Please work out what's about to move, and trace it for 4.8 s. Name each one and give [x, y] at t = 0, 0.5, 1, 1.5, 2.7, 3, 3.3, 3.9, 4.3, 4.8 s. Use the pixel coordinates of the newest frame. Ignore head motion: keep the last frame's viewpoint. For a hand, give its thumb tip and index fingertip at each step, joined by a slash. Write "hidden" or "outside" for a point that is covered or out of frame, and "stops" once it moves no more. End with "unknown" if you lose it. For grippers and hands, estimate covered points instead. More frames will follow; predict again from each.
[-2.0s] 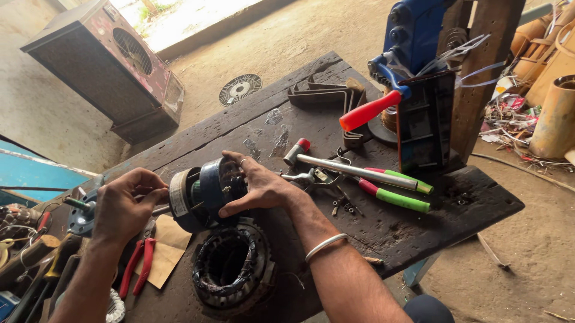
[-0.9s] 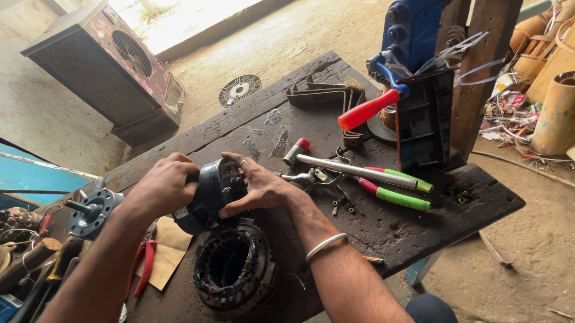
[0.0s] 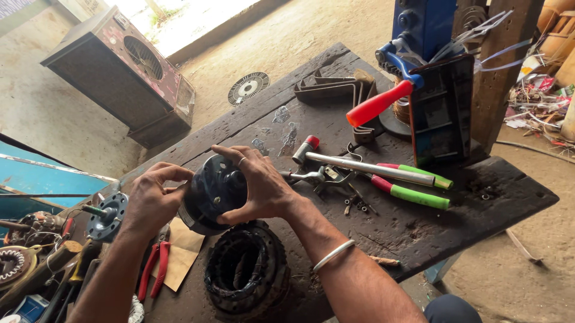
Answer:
dark blue motor housing with shaft: [212, 194] [215, 193] [214, 193] [212, 192] [230, 180] [233, 179] [237, 178] stops
left hand: [191, 183]/[195, 178] [192, 193]/[193, 188] [191, 188]/[193, 181] [190, 188]/[190, 183] [243, 164]/[218, 157] [240, 166]/[221, 154] [243, 167]/[224, 152] stops
right hand: [223, 221]/[214, 147] [226, 222]/[213, 148] [226, 223]/[213, 150] [225, 222]/[213, 148] [241, 204]/[236, 140] [289, 156]/[288, 142] [350, 186]/[344, 180] [358, 185]/[353, 179] [352, 195]/[354, 188] [348, 193]/[355, 188]

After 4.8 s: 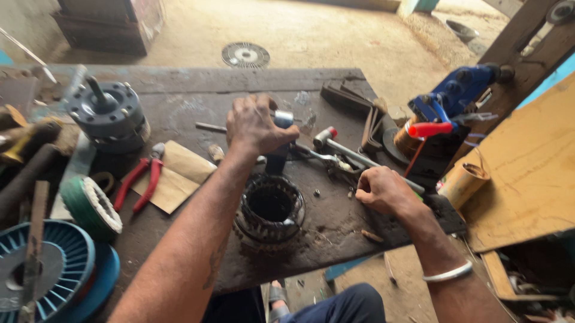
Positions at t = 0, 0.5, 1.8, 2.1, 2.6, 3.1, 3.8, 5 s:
small metal nut: [358, 193] [306, 125] [300, 122] [301, 123] [299, 125] hidden hidden hidden
right hand: [358, 193]/[362, 191] [312, 124]/[305, 130] [304, 123]/[300, 121] [307, 124]/[302, 120] [306, 128]/[304, 125] [304, 126]/[302, 115] [353, 187]/[351, 181] [312, 163]/[315, 164]

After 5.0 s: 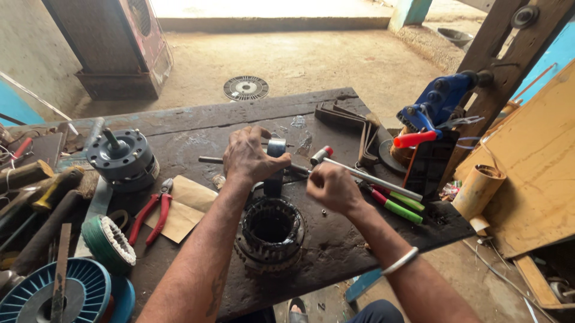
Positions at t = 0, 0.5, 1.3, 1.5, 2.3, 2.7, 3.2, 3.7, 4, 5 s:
small metal nut: [323, 213] [323, 213] [325, 215] [323, 215] [290, 147] [290, 147] hidden hidden hidden hidden
right hand: [307, 181]/[310, 182] [293, 149]/[295, 150] [328, 219]/[324, 214] [326, 215]/[322, 212] [297, 149]/[294, 144] [296, 139]/[295, 158] [306, 135]/[295, 160] [307, 133]/[294, 154] [308, 129]/[293, 154] [390, 195]/[388, 197]

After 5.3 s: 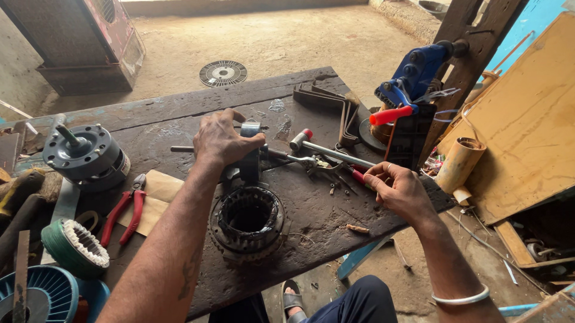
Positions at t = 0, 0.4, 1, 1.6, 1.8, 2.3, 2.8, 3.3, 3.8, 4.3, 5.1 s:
dark blue motor housing with shaft: [244, 151] [243, 150] [242, 152] [242, 151] [240, 145] [243, 144] [241, 127] [230, 148] [234, 139] [232, 147] [232, 147]
curved metal bracket: [326, 165] [326, 165] [326, 165] [326, 165] [326, 165] [360, 170] [391, 167] [361, 175] [322, 203] [342, 221] [342, 221]
pliers with green and red handles: [362, 178] [364, 178] [353, 169] [354, 167] [353, 168] [362, 174] [372, 179] stops
left hand: [261, 142]/[241, 121] [261, 141]/[241, 121] [260, 143]/[240, 122] [259, 137]/[241, 121] [260, 119]/[242, 118] [258, 170]/[223, 118] [255, 146]/[228, 98] [251, 146]/[221, 118] [248, 165]/[207, 107] [246, 164]/[197, 117] [148, 165]/[148, 159]
right hand: [365, 178]/[367, 177] [355, 190]/[354, 180] [330, 159]/[332, 154] [343, 158]/[340, 147] [340, 173]/[335, 164] [370, 180]/[369, 168] [393, 176]/[392, 166] [368, 185]/[366, 169] [323, 217]/[326, 202] [396, 213]/[397, 206] [430, 205]/[431, 206]

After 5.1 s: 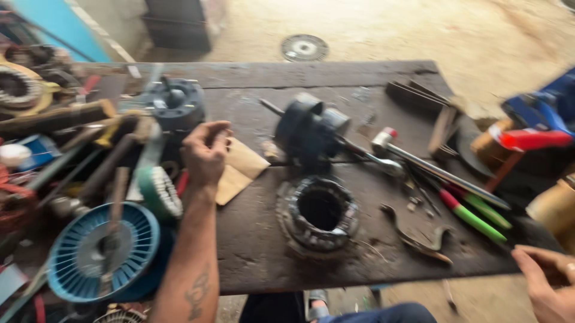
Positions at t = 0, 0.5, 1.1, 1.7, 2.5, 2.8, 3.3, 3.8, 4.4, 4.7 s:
dark blue motor housing with shaft: [310, 132] [310, 132] [310, 132] [310, 132] [310, 132] [310, 132] [295, 139] [303, 145] stops
long thin bolt: hidden hidden hidden hidden hidden [335, 158] [222, 156] [215, 153] [251, 132] [259, 129]
left hand: [225, 129]/[227, 123] [267, 173]/[267, 162] [255, 150]/[248, 132] [283, 149]/[276, 129] [260, 133]/[258, 121] [292, 159]/[301, 140] [206, 147]/[203, 132] [200, 152]/[191, 140] [235, 126]/[235, 122] [243, 124]/[243, 119]
right hand: [519, 253]/[519, 255] [482, 243]/[484, 243] [490, 252]/[493, 250] [480, 248]/[480, 242] [434, 175]/[442, 175] [350, 169]/[347, 168] [262, 129]/[302, 89] [298, 142]/[296, 113] [300, 140]/[293, 116] [300, 136]/[293, 116]

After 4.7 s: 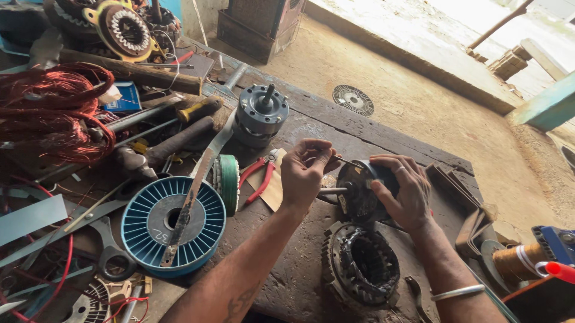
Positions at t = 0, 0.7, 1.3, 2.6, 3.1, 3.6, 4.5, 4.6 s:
dark blue motor housing with shaft: [368, 189] [366, 181] [367, 182] [376, 179] [384, 180] [391, 185] stops
long thin bolt: [341, 160] [349, 184] [349, 182] hidden hidden hidden hidden hidden
left hand: [329, 149]/[330, 146] [330, 176]/[331, 170] [329, 177]/[329, 171] [372, 180]/[371, 173] [340, 175]/[345, 169] [345, 184]/[346, 174] [341, 183]/[339, 178] [341, 183]/[339, 180]
right hand: [377, 181]/[375, 162] [379, 155]/[367, 149] [379, 155]/[368, 151] [403, 189]/[391, 166] [382, 206]/[408, 161] [379, 210]/[413, 165] stops

